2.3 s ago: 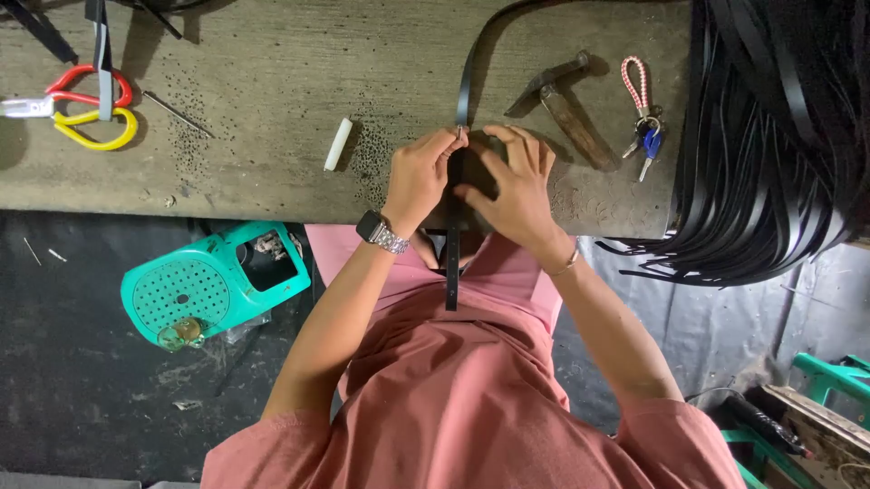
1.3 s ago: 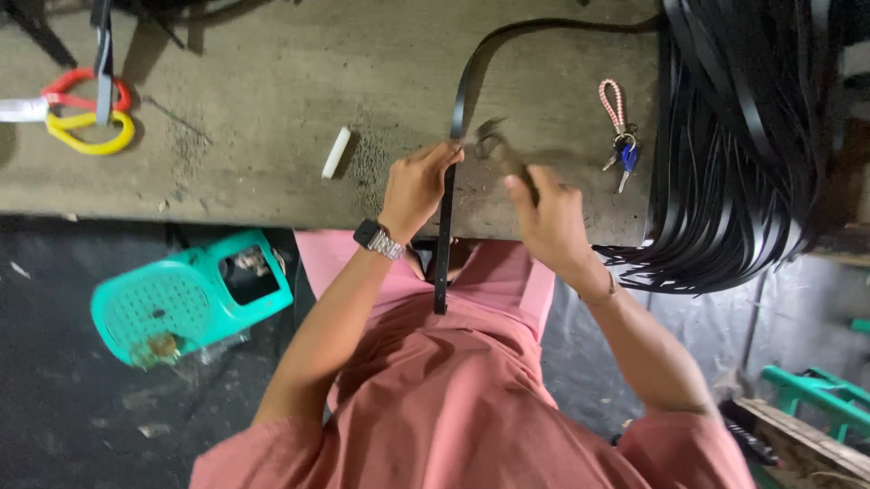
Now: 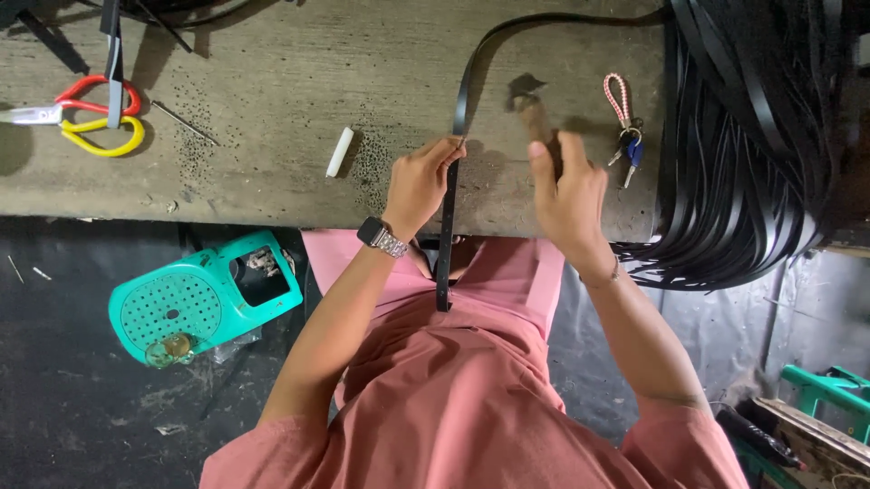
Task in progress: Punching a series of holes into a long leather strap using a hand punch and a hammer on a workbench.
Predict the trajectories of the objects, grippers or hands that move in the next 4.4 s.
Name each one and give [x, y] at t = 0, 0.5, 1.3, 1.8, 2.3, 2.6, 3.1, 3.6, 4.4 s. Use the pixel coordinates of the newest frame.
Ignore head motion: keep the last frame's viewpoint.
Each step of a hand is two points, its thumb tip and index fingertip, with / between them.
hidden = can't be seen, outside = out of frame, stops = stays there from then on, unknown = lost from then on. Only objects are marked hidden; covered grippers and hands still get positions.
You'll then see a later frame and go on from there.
metal hand punch: [461, 141] [459, 138] [426, 153] [438, 159] [445, 165] [450, 169] [456, 173] [455, 172] [453, 165]
long black leather strap: [465, 87] [464, 92] [457, 101] stops
left hand: [453, 149]/[461, 157] [458, 140]/[460, 148] [432, 152]/[440, 158] [444, 164]/[449, 170] [446, 171]/[450, 176] stops
right hand: [538, 146]/[548, 147] [444, 189]/[470, 145] [441, 204]/[456, 139] [446, 198]/[458, 134] [447, 198]/[458, 134] [448, 199]/[458, 136] [471, 181]/[478, 133] [532, 161]/[548, 180] [536, 151]/[545, 130]

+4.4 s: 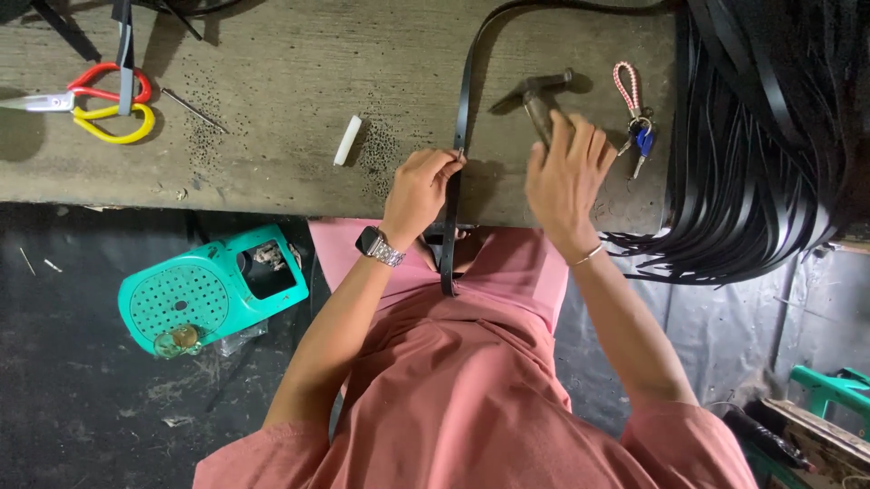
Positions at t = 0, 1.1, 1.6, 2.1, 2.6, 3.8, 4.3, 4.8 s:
metal hand punch: [459, 153] [415, 134] stops
long black leather strap: [466, 87] [458, 90] [489, 86] [508, 97] [511, 91] outside outside hidden
left hand: [458, 162]/[459, 165] [430, 163]/[433, 162] [473, 174]/[492, 154] [480, 171]/[498, 154] [496, 145]/[504, 122] outside outside [505, 58]/[520, 55]
right hand: [543, 139]/[552, 118] [466, 173]/[468, 164] [490, 188]/[490, 173] [492, 211]/[488, 196] [499, 218]/[481, 210] [748, 21]/[735, 48] unknown

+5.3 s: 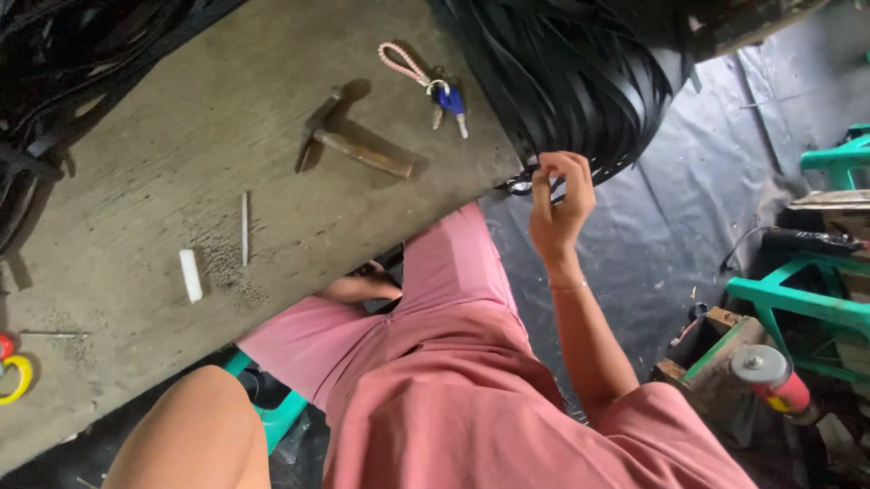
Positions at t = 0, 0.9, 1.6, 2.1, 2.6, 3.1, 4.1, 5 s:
long black leather strap: hidden hidden [560, 122] [420, 134] [275, 179] [260, 182] [207, 186] [206, 188]
left hand: [339, 203]/[350, 201] [549, 197]/[562, 202] [536, 201]/[536, 206] [414, 268]/[419, 267] [238, 315]/[264, 308] [225, 309]/[253, 301] [305, 301]/[319, 302] [227, 297]/[236, 307]
right hand: [545, 166]/[541, 157] [584, 161]/[599, 150] [550, 196]/[543, 197] [422, 188]/[414, 174] [283, 308]/[265, 255] [301, 351]/[278, 326] [196, 179]/[216, 171] [262, 252]/[255, 244]

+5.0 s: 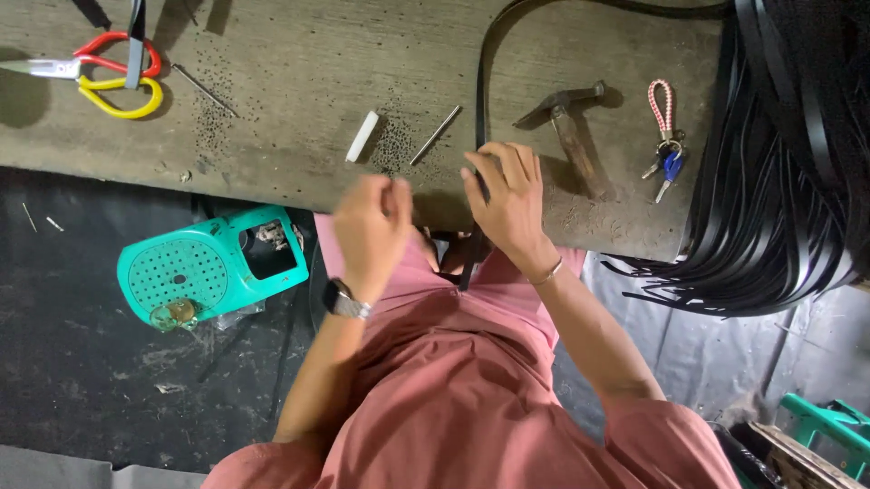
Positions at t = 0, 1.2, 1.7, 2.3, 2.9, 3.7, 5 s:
metal hand punch: [435, 134] [454, 224] [464, 225] [470, 226] [471, 234] stops
long black leather strap: [481, 84] [484, 120] stops
white wax stick: [362, 137] [438, 207] [450, 216] stops
left hand: [407, 180]/[399, 192] [442, 222]/[438, 206] [457, 231]/[446, 222] stops
right hand: [466, 168]/[465, 157] [469, 239]/[465, 226] [473, 239]/[472, 232] [481, 238]/[478, 246] [479, 241]/[480, 236] [481, 239]/[473, 237] [473, 235]/[478, 239]

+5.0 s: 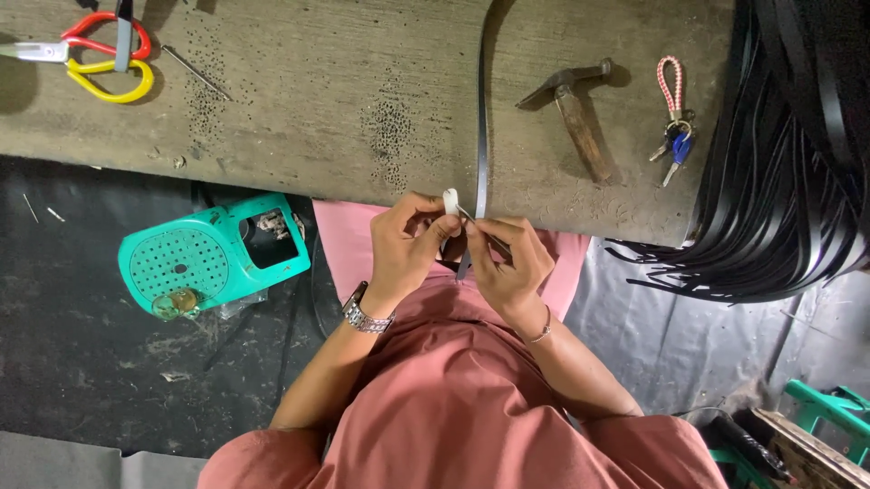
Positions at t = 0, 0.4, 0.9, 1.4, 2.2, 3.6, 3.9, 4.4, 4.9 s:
metal hand punch: [472, 220] [473, 219] [475, 222] [475, 222] [476, 226] [454, 205] [456, 216] [471, 210] hidden
white wax stick: [450, 204] [450, 203] [452, 206] [453, 206] [450, 207] [327, 132] stops
left hand: [457, 216]/[447, 208] [459, 216]/[446, 209] [458, 218]/[446, 213] [459, 218]/[449, 212] [459, 219]/[448, 212] [453, 202]/[451, 194] [413, 179]/[422, 190] [461, 204]/[467, 197] [406, 176]/[420, 200]
right hand: [472, 218]/[477, 221] [471, 216]/[477, 218] [476, 218]/[480, 220] [474, 217]/[478, 220] [472, 217]/[477, 222] [465, 209]/[461, 204] [468, 219]/[461, 217] [494, 215]/[470, 226] [499, 219]/[497, 220]

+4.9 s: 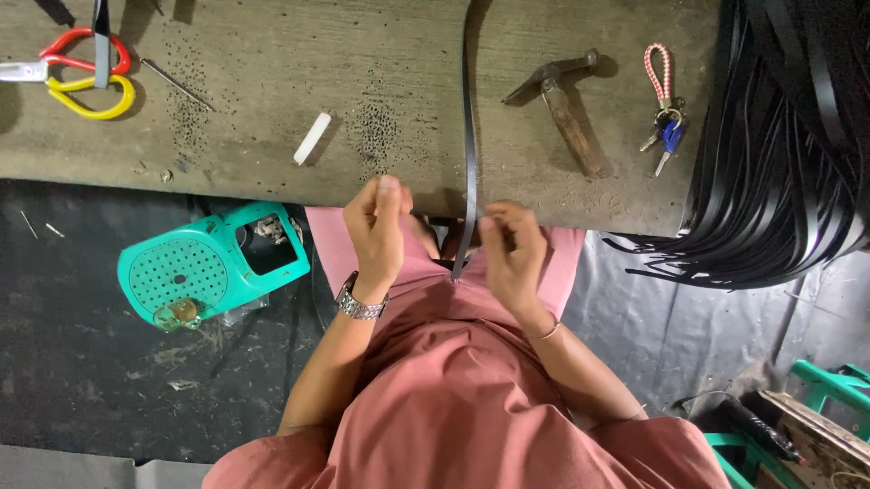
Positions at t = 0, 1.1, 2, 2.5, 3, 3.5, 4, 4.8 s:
metal hand punch: hidden [505, 155] [500, 177] [499, 177] [498, 179] [475, 175] [460, 163] [476, 178]
left hand: [391, 179]/[407, 202] [453, 161]/[471, 129] [469, 197]/[471, 145] [469, 198]/[471, 145] [465, 191]/[470, 147] [481, 178]/[480, 173] [466, 166]/[463, 162] [476, 189]/[482, 182]
right hand: [488, 218]/[486, 219] [509, 153]/[493, 155] [493, 173]/[487, 177] [492, 174]/[486, 179] [483, 180]/[485, 180] [485, 189]/[483, 172] [462, 215]/[477, 177] [557, 143]/[585, 115]

